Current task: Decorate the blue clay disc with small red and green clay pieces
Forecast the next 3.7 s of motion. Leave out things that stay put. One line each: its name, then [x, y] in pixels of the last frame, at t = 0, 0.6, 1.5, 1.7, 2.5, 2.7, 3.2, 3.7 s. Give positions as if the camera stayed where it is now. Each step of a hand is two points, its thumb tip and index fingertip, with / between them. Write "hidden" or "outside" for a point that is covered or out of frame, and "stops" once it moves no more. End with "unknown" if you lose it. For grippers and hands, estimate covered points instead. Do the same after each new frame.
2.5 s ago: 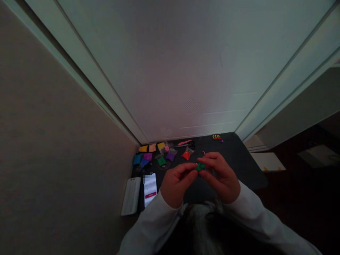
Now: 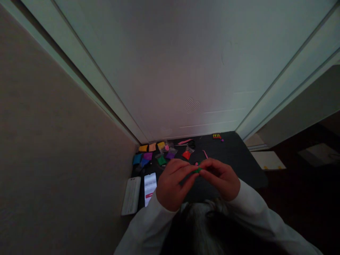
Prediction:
small green clay piece: [198, 171] [197, 171] [210, 169] hidden hidden hidden hidden hidden
green clay lump: hidden hidden [187, 167] [187, 167] [179, 163] [178, 166] [176, 170] hidden
left hand: [195, 176]/[198, 168] [193, 173]/[195, 171] [187, 171]/[183, 169] [187, 171]/[184, 169] [179, 166]/[177, 162] [179, 167]/[179, 166] [179, 166]/[178, 164] [165, 147]/[183, 138]
right hand: [200, 173]/[199, 171] [201, 172]/[201, 171] [206, 173]/[208, 170] [209, 170]/[211, 170] [212, 167]/[212, 165] [217, 163]/[211, 157] [223, 165]/[222, 167] [200, 173]/[193, 160]

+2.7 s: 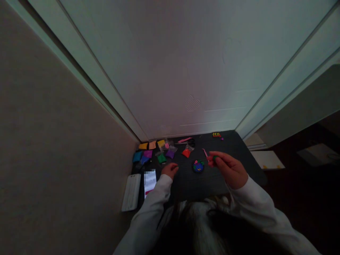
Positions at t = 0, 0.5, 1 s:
left hand: [179, 165]/[178, 164] [179, 164]/[178, 162] [165, 144]/[183, 135]
right hand: [216, 160]/[210, 154] [222, 161]/[221, 164] [200, 169]/[192, 156]

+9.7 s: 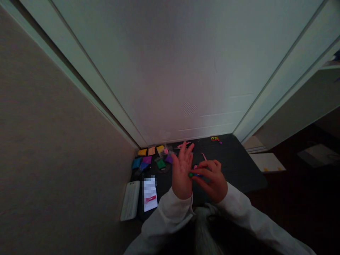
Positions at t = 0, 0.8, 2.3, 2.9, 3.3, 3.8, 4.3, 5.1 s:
small green clay piece: [191, 175] [203, 174] stops
left hand: [172, 155]/[185, 143] [203, 180]/[202, 173] [200, 177]/[202, 174] [200, 178]/[202, 172] [199, 179]/[201, 174] stops
right hand: [195, 177]/[191, 172] [208, 178]/[205, 173] [211, 179]/[207, 174] [209, 178]/[206, 173] [209, 180]/[206, 175] stops

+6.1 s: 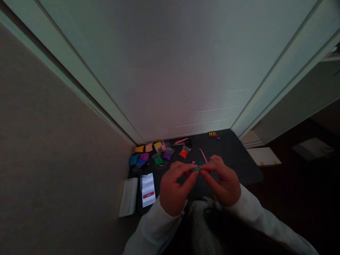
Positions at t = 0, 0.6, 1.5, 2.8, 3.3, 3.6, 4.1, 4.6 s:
small green clay piece: [196, 169] [195, 168] [193, 167] [199, 165] [206, 169] [208, 170] [208, 171] [204, 166]
left hand: [195, 174]/[197, 168] [195, 173]/[196, 166] [192, 170]/[193, 165] [194, 172]/[196, 166] [199, 176]/[202, 170] [202, 180]/[206, 174] [202, 179]/[206, 170] [199, 175]/[201, 166]
right hand: [203, 174]/[199, 171] [204, 174]/[198, 170] [202, 176]/[195, 167] [203, 170]/[201, 163] [211, 174]/[208, 168] [211, 174]/[210, 167] [212, 173]/[210, 168] [207, 171]/[206, 167]

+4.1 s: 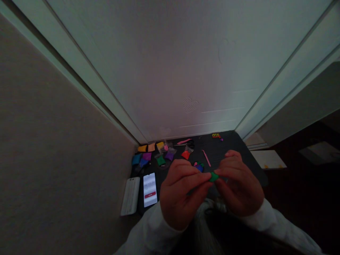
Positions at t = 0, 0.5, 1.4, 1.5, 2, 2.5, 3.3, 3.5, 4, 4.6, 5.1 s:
small green clay piece: [214, 177] [209, 171] [202, 164] [203, 166] [207, 174] [201, 176] [198, 178] [197, 180] [204, 187] [208, 190] [206, 184]
left hand: [207, 185]/[212, 177] [203, 180]/[206, 171] [200, 168]/[198, 161] [201, 168]/[199, 162] [204, 180]/[207, 171] [198, 181]/[201, 174] [195, 185]/[197, 178] [196, 187]/[197, 176] [199, 193]/[201, 187] [204, 194]/[207, 186] [206, 190]/[205, 179]
right hand: [217, 179]/[215, 174] [212, 176]/[211, 173] [210, 174]/[208, 165] [210, 173]/[208, 166] [214, 180]/[210, 172] [207, 181]/[203, 174] [204, 183]/[199, 176] [206, 184]/[200, 178] [211, 192]/[206, 186] [215, 194]/[211, 190] [216, 192]/[210, 187]

